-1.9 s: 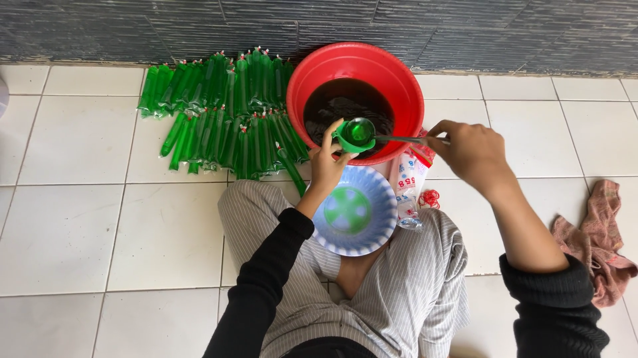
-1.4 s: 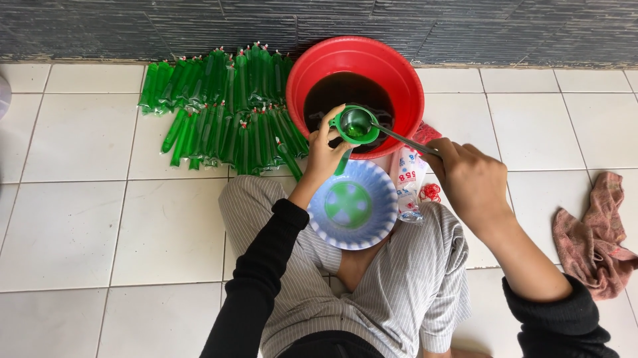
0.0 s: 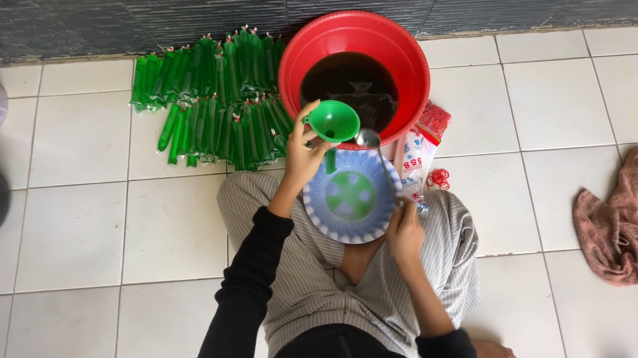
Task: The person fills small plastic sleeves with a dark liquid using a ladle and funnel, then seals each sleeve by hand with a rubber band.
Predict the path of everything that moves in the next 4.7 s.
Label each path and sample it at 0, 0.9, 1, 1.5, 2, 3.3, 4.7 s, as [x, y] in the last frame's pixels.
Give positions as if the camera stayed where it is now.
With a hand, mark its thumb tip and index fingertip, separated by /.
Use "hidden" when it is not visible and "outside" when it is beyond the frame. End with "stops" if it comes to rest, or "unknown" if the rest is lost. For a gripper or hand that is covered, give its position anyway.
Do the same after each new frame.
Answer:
metal ladle: [383, 166] [360, 213] stops
green plastic funnel: [334, 122] [355, 120] [355, 120] [355, 119] [356, 116] [386, 141] [358, 212]
plastic sleeve of green liquid: [330, 159] [329, 175] [326, 177] [325, 176] [326, 175] [328, 188] [335, 192]
left hand: [340, 141]/[317, 100] [355, 139]/[344, 101] [355, 139]/[348, 101] [354, 137]/[349, 105] [354, 132]/[348, 101] [347, 167]/[323, 120] [346, 177]/[341, 174]
right hand: [396, 210]/[401, 200] [326, 180]/[328, 175] [321, 176]/[321, 173] [323, 172]/[320, 167] [325, 174]/[322, 170] [396, 164]/[404, 166] [351, 187]/[357, 161]

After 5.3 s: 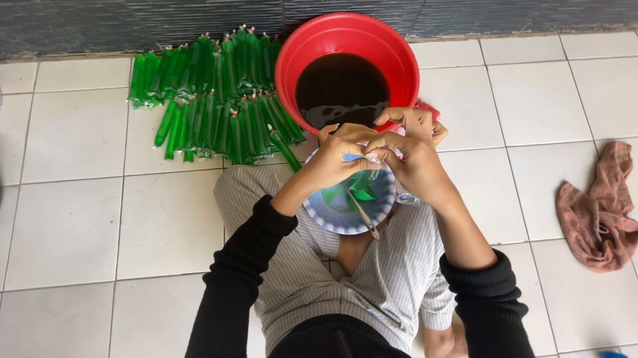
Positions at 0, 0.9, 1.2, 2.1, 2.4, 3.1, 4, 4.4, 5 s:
plastic sleeve of green liquid: [361, 175] [404, 165] [404, 162] [348, 175] [343, 172] [445, 160] [383, 125] [377, 185] [371, 146]
red rubber band: hidden hidden hidden [365, 163] [369, 151] hidden [396, 125] hidden hidden
left hand: [382, 170]/[379, 164] [416, 167]/[416, 171] [413, 161]/[414, 165] [358, 169]/[353, 164] [357, 152]/[352, 146] [446, 104]/[432, 106] [417, 94]/[413, 109] [398, 131]/[383, 144] [383, 156]/[378, 157]
right hand: [368, 151]/[369, 151] [434, 173]/[435, 172] [436, 169]/[439, 170] [370, 162]/[370, 159] [388, 155]/[389, 165] [437, 85]/[402, 93] [360, 162]/[360, 155] [305, 165]/[299, 155] [466, 152]/[432, 166]

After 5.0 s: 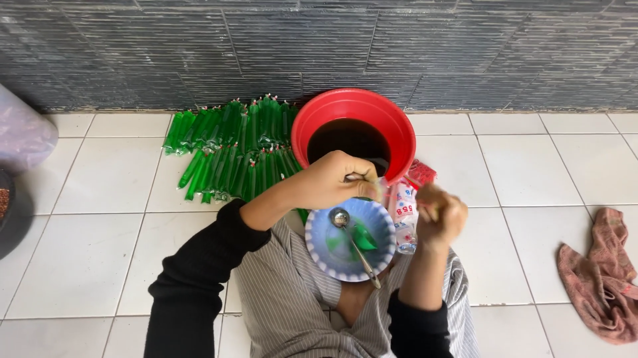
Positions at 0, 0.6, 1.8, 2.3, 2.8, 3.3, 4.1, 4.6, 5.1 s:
plastic sleeve of green liquid: [377, 189] [322, 197] [355, 190] [358, 207] [374, 218] [377, 180] [405, 155] [389, 153] [341, 168]
red rubber band: hidden [372, 182] [382, 159] [377, 170] [383, 168] [426, 167] [381, 169] [372, 166] [343, 161]
left hand: [386, 196]/[382, 198] [373, 168]/[365, 176] [384, 168]/[378, 175] [382, 182]/[374, 185] [388, 195]/[384, 196] [402, 153]/[398, 157] [423, 142]/[417, 163] [405, 132]/[402, 150] [351, 138]/[358, 142]
right hand: [457, 203]/[430, 216] [389, 194]/[384, 202] [384, 169]/[385, 170] [376, 173]/[375, 181] [380, 171]/[377, 180] [484, 176]/[473, 201] [365, 196]/[335, 197] [353, 198]/[349, 179] [345, 177]/[335, 171]

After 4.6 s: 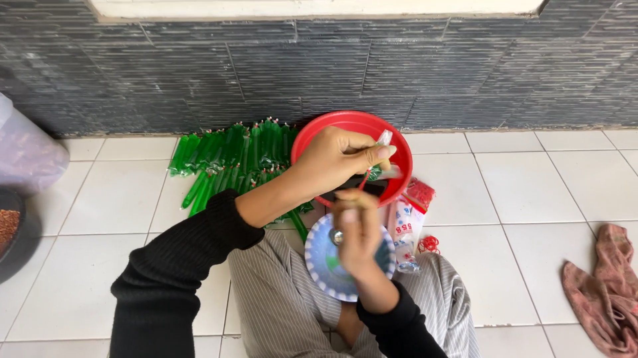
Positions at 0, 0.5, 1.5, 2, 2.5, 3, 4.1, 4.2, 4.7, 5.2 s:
plastic sleeve of green liquid: [377, 169] [333, 184] [314, 237] [331, 229] [339, 230] [346, 216] [333, 249] [331, 255] [345, 237] [337, 230]
red rubber band: [364, 182] [336, 177] [324, 213] [337, 219] [342, 213] hidden [344, 223] [344, 228] [361, 220] [349, 224]
left hand: [391, 150]/[389, 166] [342, 156]/[349, 159] [329, 193]/[329, 198] [319, 208]/[323, 213] [345, 208]/[339, 208] [343, 212]/[339, 212] [337, 204]/[344, 213] [341, 208]/[344, 218] [354, 216]/[359, 227] [330, 205]/[336, 217]
right hand: [346, 212]/[343, 194] [338, 193]/[329, 187] [326, 221]/[327, 234] [361, 214]/[349, 217] [340, 221]/[338, 221] [358, 218]/[360, 215] [352, 231]/[349, 229] [357, 236]/[352, 236] [377, 228]/[372, 198] [373, 225]/[374, 214]

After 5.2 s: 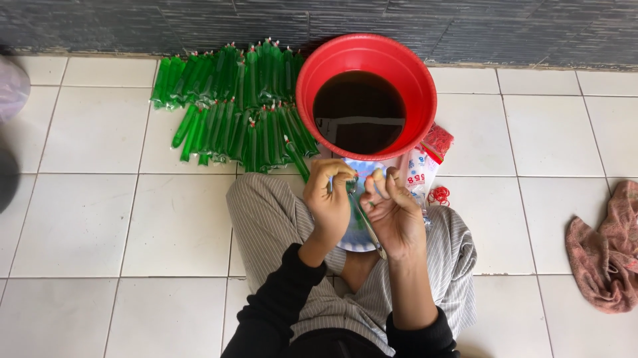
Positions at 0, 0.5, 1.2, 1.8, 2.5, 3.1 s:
plastic sleeve of green liquid: [353, 194] [352, 193] [345, 198] [346, 206] [303, 162] [249, 137]
red rubber band: [363, 180] [362, 163] [359, 173] [359, 182] [316, 133] hidden
left hand: [346, 163]/[352, 178] [356, 164]/[358, 169] [361, 162]/[349, 144] [364, 171]/[358, 154] [302, 184]/[298, 172] [263, 153]/[249, 134]
right hand: [391, 183]/[393, 170] [384, 178]/[387, 141] [366, 172]/[359, 162] [360, 178]/[355, 175] [321, 133]/[322, 119] [255, 144]/[255, 125]

